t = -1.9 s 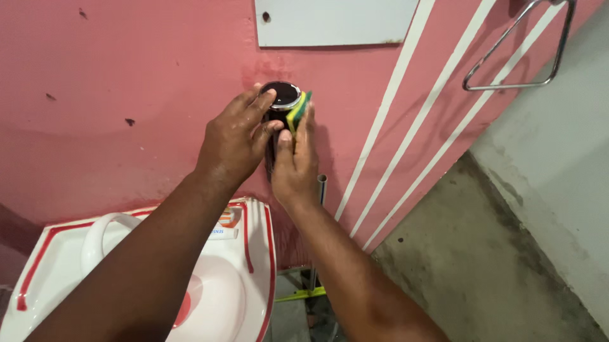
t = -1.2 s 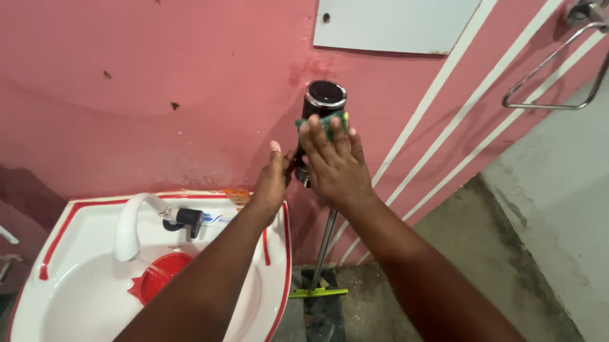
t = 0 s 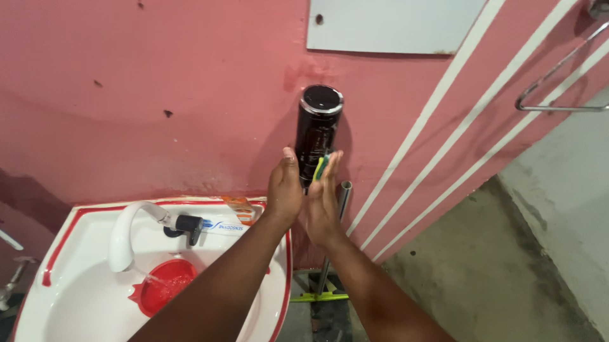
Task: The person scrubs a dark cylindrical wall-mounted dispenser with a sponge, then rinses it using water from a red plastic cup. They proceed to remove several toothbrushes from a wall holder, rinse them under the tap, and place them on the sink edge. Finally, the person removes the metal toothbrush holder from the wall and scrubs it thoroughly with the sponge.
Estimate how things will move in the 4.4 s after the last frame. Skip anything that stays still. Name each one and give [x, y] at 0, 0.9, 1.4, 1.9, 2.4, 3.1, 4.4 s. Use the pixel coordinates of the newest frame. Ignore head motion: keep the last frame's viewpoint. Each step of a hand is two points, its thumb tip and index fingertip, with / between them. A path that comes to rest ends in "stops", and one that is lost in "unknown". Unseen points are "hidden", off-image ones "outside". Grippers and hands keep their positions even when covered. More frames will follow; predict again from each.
green and yellow sponge: [322, 167] [315, 191] [326, 180] [328, 165] [333, 118] [328, 149] [334, 132]
left hand: [287, 149]/[310, 150] [312, 161]/[306, 150] [311, 182]/[309, 164] [313, 185]/[292, 163] [335, 156]/[301, 137] [337, 161]/[305, 140] [332, 171]/[307, 150]
right hand: [317, 182]/[336, 153] [329, 177]/[318, 176] [330, 181]/[328, 176] [332, 168]/[330, 166] [340, 116]/[331, 114] [328, 143]/[318, 142] [334, 141]/[329, 134]

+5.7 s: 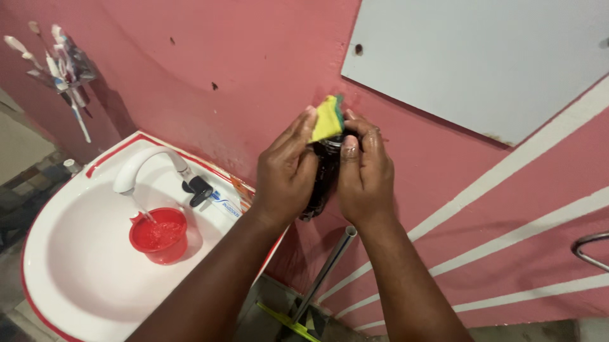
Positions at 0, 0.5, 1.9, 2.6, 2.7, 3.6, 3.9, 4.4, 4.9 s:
green and yellow sponge: [328, 119] [297, 165] [289, 205] [294, 173] [294, 189] [267, 244] [235, 258] [166, 233] [137, 244]
left hand: [304, 146]/[313, 111] [291, 190]/[300, 163] [282, 221]/[290, 204] [286, 194]/[300, 183] [289, 202]/[303, 188] [253, 245]/[262, 246] [217, 259]/[223, 274] [149, 230]/[156, 236] [138, 222]/[153, 227]
right hand: [350, 139]/[345, 122] [351, 138]/[344, 126] [349, 142]/[341, 126] [349, 142]/[342, 125] [352, 141]/[343, 125] [283, 253]/[272, 258] [232, 256]/[232, 254] [166, 232]/[164, 221] [154, 219]/[163, 214]

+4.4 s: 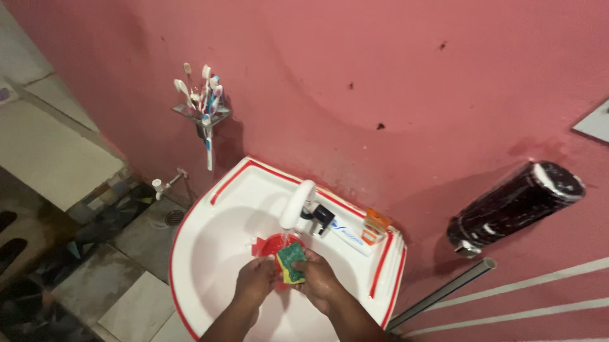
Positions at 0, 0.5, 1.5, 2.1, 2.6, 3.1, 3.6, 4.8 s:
green and yellow sponge: [291, 262] [261, 272] [255, 275] [258, 267] [265, 272] [273, 278] [367, 255] [369, 320]
left hand: [273, 259]/[279, 265] [263, 251]/[272, 255] [254, 258]/[263, 260] [260, 250]/[267, 259] [267, 256]/[280, 265] [269, 268]/[273, 277] [326, 265]/[330, 271] [287, 288]/[287, 294]
right hand: [295, 262]/[286, 250] [282, 249]/[283, 242] [330, 225]/[326, 211] [325, 220]/[324, 207] [272, 273]/[268, 273] [281, 287]/[284, 283] [369, 259]/[368, 254] [378, 320]/[372, 316]

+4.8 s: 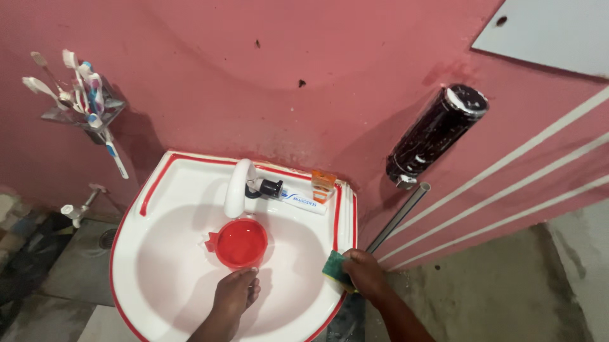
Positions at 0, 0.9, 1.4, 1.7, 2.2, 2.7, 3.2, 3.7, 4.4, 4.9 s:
red plastic cup with handle: [241, 243] [241, 243] [243, 241] [247, 252] [246, 253] [245, 271] [309, 277] [472, 284] outside outside
left hand: [256, 272]/[257, 277] [247, 252]/[252, 258] [229, 247]/[231, 241] [229, 245]/[234, 239] [257, 257]/[258, 258] [251, 276]/[256, 272] [303, 267]/[310, 251] [393, 234]/[384, 240] [474, 88]/[462, 63] [423, 88]/[424, 105]
right hand: [345, 266]/[340, 265] [267, 273]/[270, 254] [241, 265]/[238, 259] [241, 263]/[246, 263] [256, 258]/[274, 237] [263, 268]/[267, 258] [333, 268]/[326, 257] [491, 265]/[479, 238] outside outside

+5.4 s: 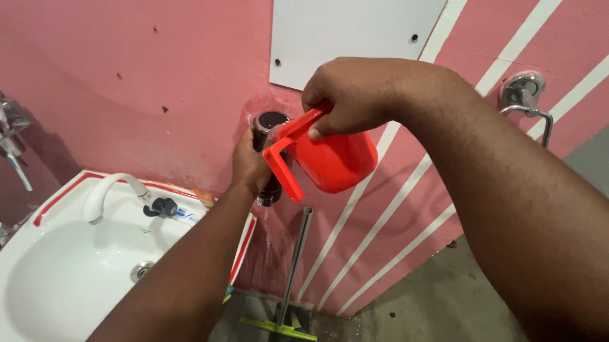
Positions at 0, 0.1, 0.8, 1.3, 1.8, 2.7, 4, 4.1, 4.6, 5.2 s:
red plastic cup with handle: [332, 152] [326, 149] [335, 178] [331, 166] [335, 160] [323, 147] [323, 202] [319, 199] [312, 205] [265, 249]
left hand: [282, 139]/[269, 122] [285, 153]/[266, 132] [270, 200]/[263, 199] [274, 177]/[250, 157] [277, 198]/[271, 190] [285, 136]/[257, 114] [252, 190]/[253, 191] [250, 192]/[254, 194] [242, 205]/[247, 204] [217, 248]/[219, 249]
right hand: [317, 139]/[323, 123] [321, 134]/[329, 123] [324, 167]/[335, 156] [327, 153]/[337, 146] [323, 150]/[321, 137] [314, 123]/[316, 115] [307, 194]/[309, 185] [304, 194]/[302, 184] [304, 202]/[315, 191] [274, 264]/[284, 250]

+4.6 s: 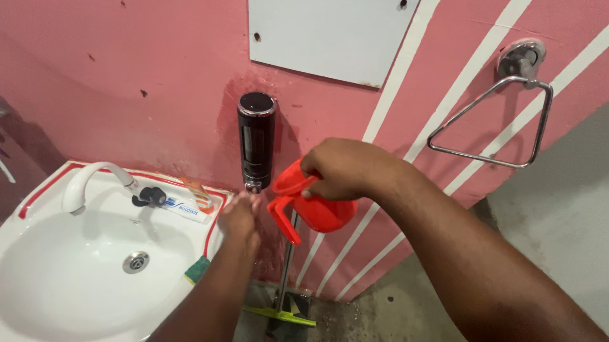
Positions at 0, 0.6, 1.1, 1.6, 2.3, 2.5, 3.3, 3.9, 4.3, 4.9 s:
red plastic cup with handle: [319, 199] [270, 242] [255, 253] [247, 283] [170, 308] outside [61, 311] [65, 247] [135, 252] [127, 245]
black tap handle: [153, 196] [153, 196] [153, 196] [153, 196] [153, 196] [153, 196] [153, 196] [153, 196] [153, 196] [165, 193]
left hand: [245, 193]/[249, 192] [218, 236]/[220, 237] [200, 266]/[194, 260] [155, 311]/[148, 300] [113, 325]/[105, 339] [96, 329]/[95, 338] [65, 290]/[56, 264] [75, 209]/[80, 211] [79, 210]/[87, 196] [69, 223]/[81, 204]
right hand: [311, 197]/[323, 185] [277, 259]/[287, 244] [236, 252]/[243, 240] [233, 283]/[235, 271] [172, 331]/[176, 321] outside [17, 311]/[48, 297] [63, 219]/[78, 228] [111, 275]/[115, 266] [180, 184]/[175, 195]

